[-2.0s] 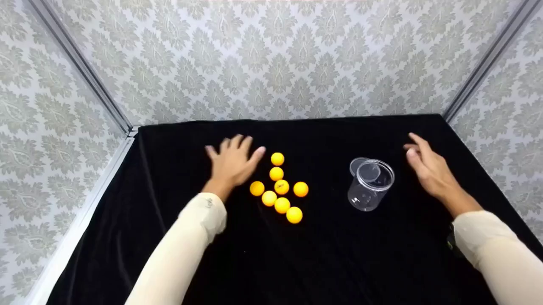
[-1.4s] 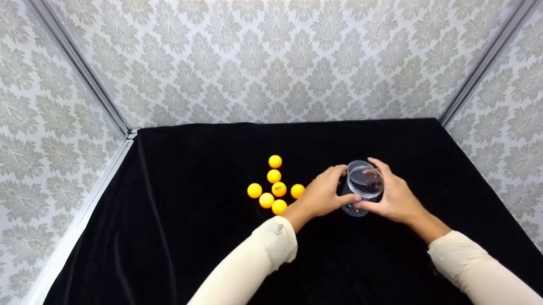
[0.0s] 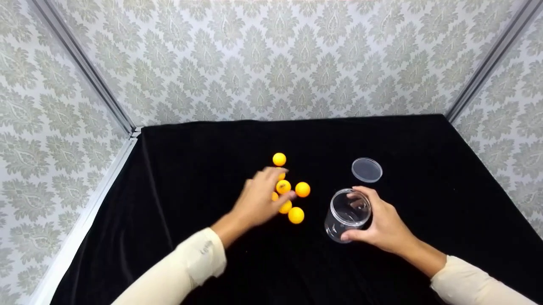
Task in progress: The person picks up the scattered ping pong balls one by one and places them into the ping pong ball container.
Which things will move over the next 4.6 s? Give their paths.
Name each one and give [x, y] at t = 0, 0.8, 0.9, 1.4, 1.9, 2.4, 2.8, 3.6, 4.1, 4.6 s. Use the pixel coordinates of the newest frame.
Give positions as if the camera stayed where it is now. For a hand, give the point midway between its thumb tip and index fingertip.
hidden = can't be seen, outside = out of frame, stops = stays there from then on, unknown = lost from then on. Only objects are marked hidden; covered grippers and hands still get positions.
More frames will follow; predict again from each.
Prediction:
orange ping pong ball: [259, 188] [259, 188] [259, 188] [259, 189] [257, 182] [279, 180] [309, 186] [347, 199] [348, 201] [340, 230]
left hand: [286, 180] [248, 179] [249, 181] [258, 186] [255, 180] [278, 180] [308, 185] [346, 199] stops

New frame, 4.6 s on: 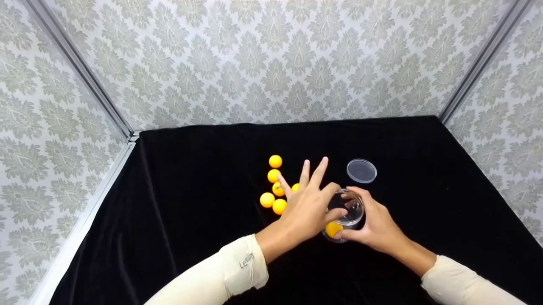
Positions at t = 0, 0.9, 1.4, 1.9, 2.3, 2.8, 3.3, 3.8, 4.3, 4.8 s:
orange ping pong ball: [267, 200] [267, 200] [267, 200] [267, 200] [267, 200] [267, 199] [274, 186] [309, 190] [336, 198] [342, 203]
left hand: [337, 200] [303, 166] [273, 165] [265, 186] [263, 198] [264, 199] [270, 187] [305, 189] [331, 198] [338, 203]

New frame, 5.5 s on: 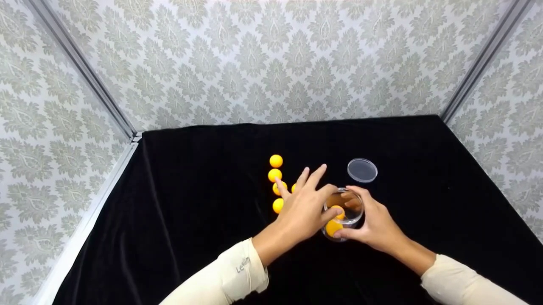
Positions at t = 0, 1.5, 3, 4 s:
left hand: [333, 199] [306, 191] [290, 208] [290, 214]

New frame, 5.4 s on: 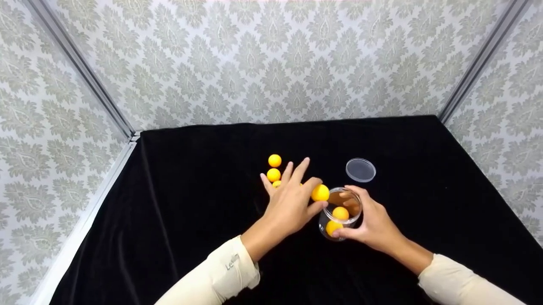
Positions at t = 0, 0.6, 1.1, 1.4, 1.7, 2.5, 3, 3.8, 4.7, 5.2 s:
orange ping pong ball: [320, 193] [341, 199] [351, 204] [351, 204] [345, 207] [346, 219] stops
left hand: [319, 192] [340, 200] [349, 203] [349, 202] [349, 202] [337, 196] [313, 186] [286, 194] [279, 203] [277, 203]

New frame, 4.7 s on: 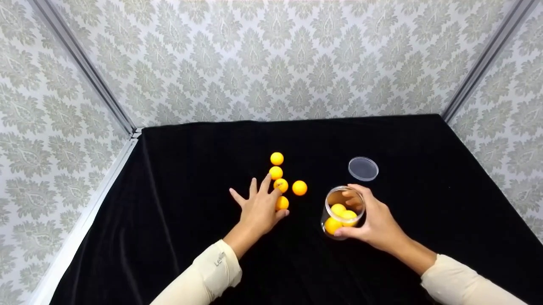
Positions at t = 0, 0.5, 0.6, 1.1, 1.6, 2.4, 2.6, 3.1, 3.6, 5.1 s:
orange ping pong ball: [282, 203] [281, 202] [281, 201] [287, 196] [298, 189] [334, 192] [339, 196] [336, 203] [333, 209] [333, 209]
left hand: [281, 201] [279, 201] [279, 200] [285, 195] [296, 190] [331, 192] [335, 196] unknown

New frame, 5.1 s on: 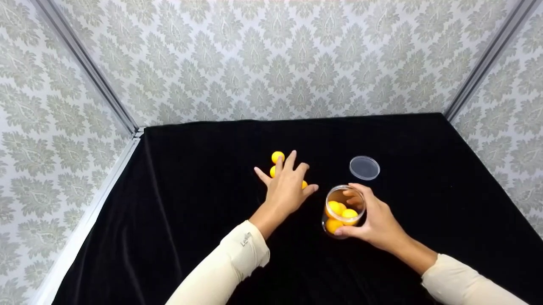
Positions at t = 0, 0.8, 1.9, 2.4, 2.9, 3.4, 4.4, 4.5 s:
orange ping pong ball: [303, 186] [303, 186] [300, 184] [309, 181] [327, 179] [339, 185] [350, 199] [350, 199]
left hand: [307, 176] [299, 185] [296, 183] [305, 180] [323, 179] [334, 185] [346, 199] [346, 199]

